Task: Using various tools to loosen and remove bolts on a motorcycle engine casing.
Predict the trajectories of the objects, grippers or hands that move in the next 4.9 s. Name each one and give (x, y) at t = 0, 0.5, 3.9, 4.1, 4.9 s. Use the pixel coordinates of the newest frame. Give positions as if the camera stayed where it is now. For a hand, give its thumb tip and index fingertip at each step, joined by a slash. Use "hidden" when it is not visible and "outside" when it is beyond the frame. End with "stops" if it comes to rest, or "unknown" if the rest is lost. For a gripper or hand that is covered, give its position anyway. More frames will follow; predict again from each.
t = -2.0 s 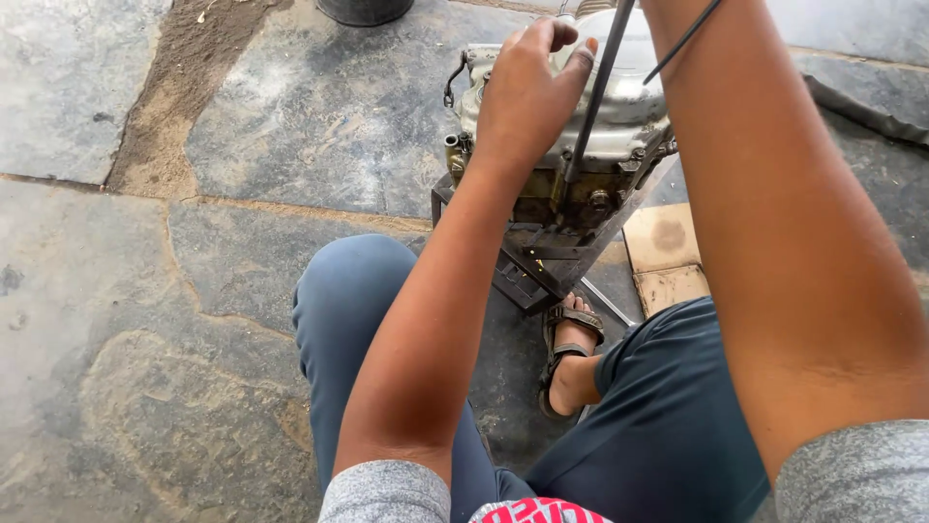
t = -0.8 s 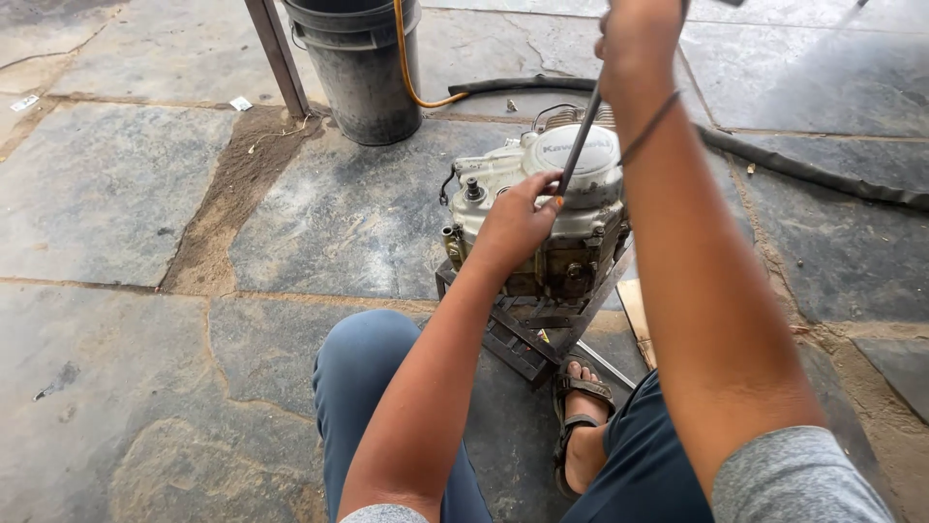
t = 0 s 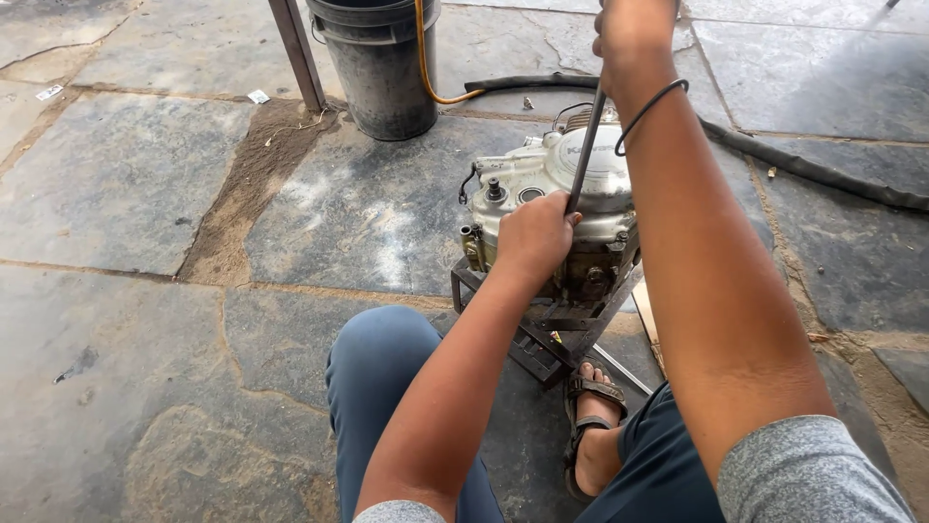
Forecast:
steel T-handle socket wrench: (597, 110) (605, 108) (564, 173) (568, 141) (573, 147)
left hand: (577, 212)/(565, 212) (569, 224)/(556, 221) (556, 18)/(534, 8) (581, 48)/(529, 37) (574, 112)/(514, 63)
right hand: outside outside outside outside/(590, 7) outside/(595, 22)

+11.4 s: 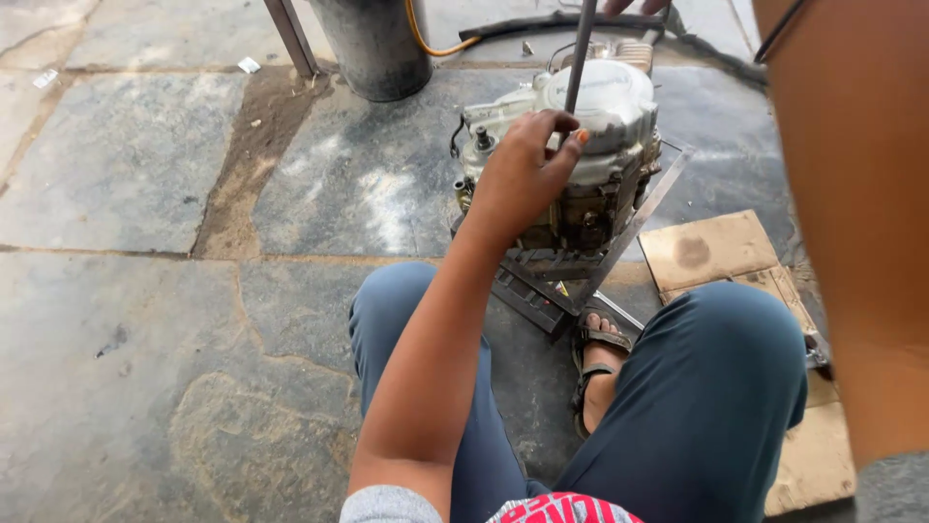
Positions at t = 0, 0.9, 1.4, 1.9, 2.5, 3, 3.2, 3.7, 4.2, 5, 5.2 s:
steel T-handle socket wrench: (582, 44) (607, 34) (556, 25) (571, 30) (504, 35) (484, 37) (498, 36) (504, 32) (506, 46) (526, 73) (538, 62)
left hand: (586, 137)/(577, 124) (585, 148)/(561, 119) (567, 151)/(565, 128) (563, 134)/(563, 122) (536, 118)/(531, 109) (514, 143)/(506, 132) (512, 148)/(508, 133) (533, 141)/(526, 131) (512, 120)/(508, 103) (525, 140)/(513, 142) (524, 146)/(512, 140)

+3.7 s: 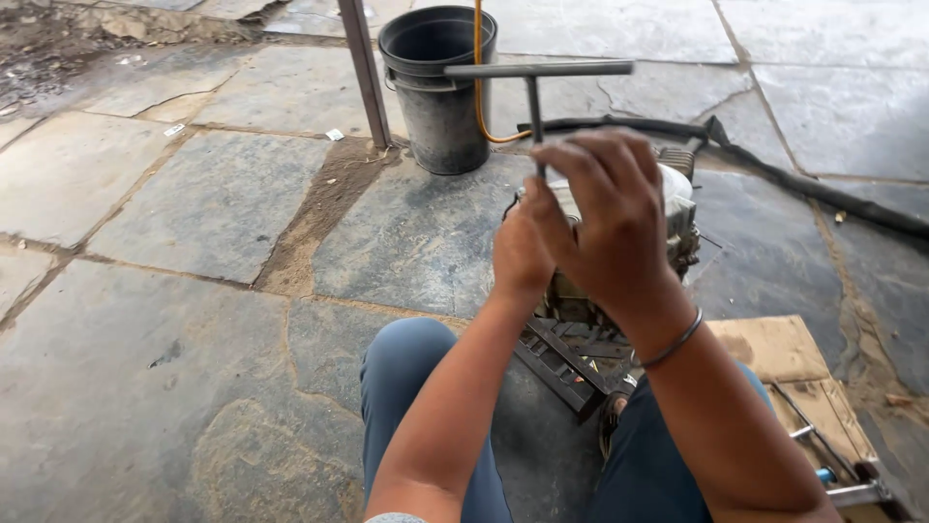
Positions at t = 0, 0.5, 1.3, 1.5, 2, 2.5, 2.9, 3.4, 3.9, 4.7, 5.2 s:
steel T-handle socket wrench: (536, 119) (537, 130) (552, 154) (563, 146) (527, 162) (532, 167) (556, 107) (549, 170) (580, 152) (551, 130) (552, 118)
left hand: (556, 211)/(550, 202) (539, 191)/(536, 176) (550, 210)/(538, 210) (549, 215)/(538, 209) (542, 220)/(528, 216) (467, 157)/(478, 151) (580, 184)/(603, 134) (477, 193)/(483, 200) (556, 228)/(561, 206) (534, 217)/(538, 210) (532, 207)/(535, 194)
right hand: (528, 178)/(542, 155) (545, 124)/(569, 82) (531, 66)/(559, 54) (533, 66)/(576, 66) (494, 75)/(522, 82) (491, 84)/(528, 100) (517, 88)/(555, 93) (557, 55)/(568, 107) (618, 70)/(573, 128) (527, 163)/(526, 149) (531, 178)/(533, 170)

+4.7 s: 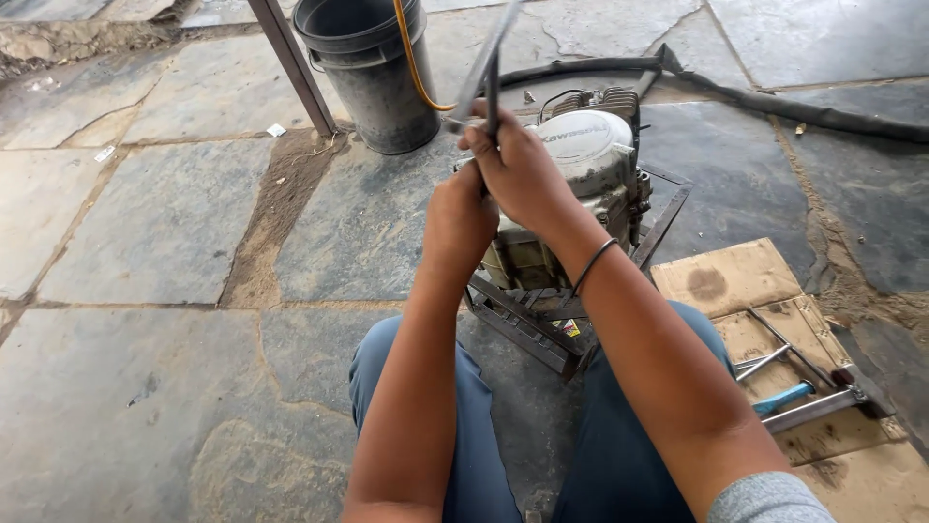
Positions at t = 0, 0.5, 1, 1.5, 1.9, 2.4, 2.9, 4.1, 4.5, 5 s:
steel T-handle socket wrench: (492, 90) (491, 76) (466, 88) (464, 93) (468, 93) (473, 93) (478, 91) stops
right hand: (468, 131)/(468, 115) (478, 146)/(480, 137) (486, 179)/(486, 155) (495, 188)/(493, 173) (493, 189)/(492, 172) (495, 191)/(493, 172) (496, 200)/(494, 175) stops

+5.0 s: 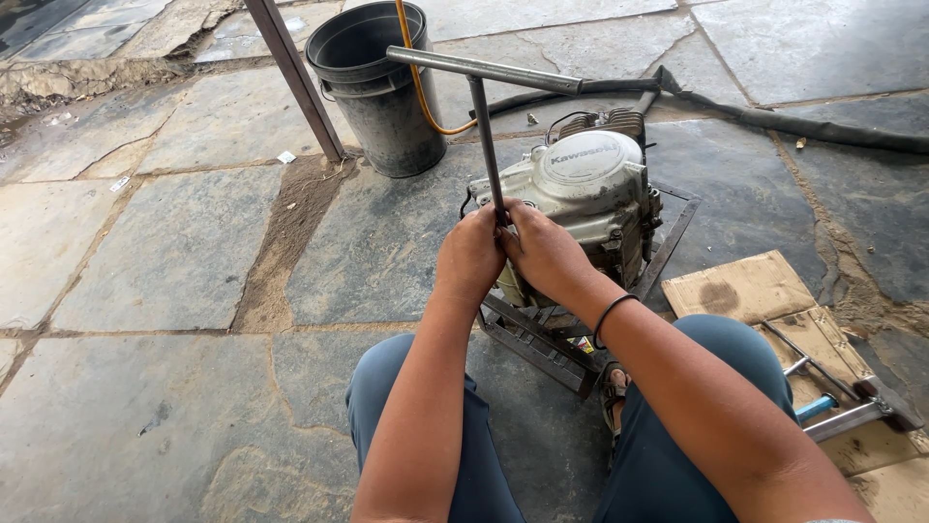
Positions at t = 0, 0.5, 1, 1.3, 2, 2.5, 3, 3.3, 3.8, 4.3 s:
steel T-handle socket wrench: (485, 125) (483, 125) (490, 124) (509, 124) (577, 245) (492, 199) (504, 162) (514, 176) (611, 192) (745, 186)
left hand: (496, 229)/(503, 211) (496, 227)/(506, 207) (496, 228)/(503, 209) (511, 232)/(507, 222) (530, 242)/(523, 239) (514, 215)/(514, 220) (518, 221)/(511, 237) (525, 231)/(518, 229) (534, 266)/(520, 236) (503, 251)/(504, 252)
right hand: (499, 231)/(500, 207) (499, 231)/(500, 206) (503, 232)/(508, 204) (498, 187)/(513, 113) (600, 91)/(562, 109) (517, 184)/(506, 151) (483, 207)/(502, 136) (486, 178)/(481, 149) (671, 99)/(620, 102) (918, 72)/(807, 75)

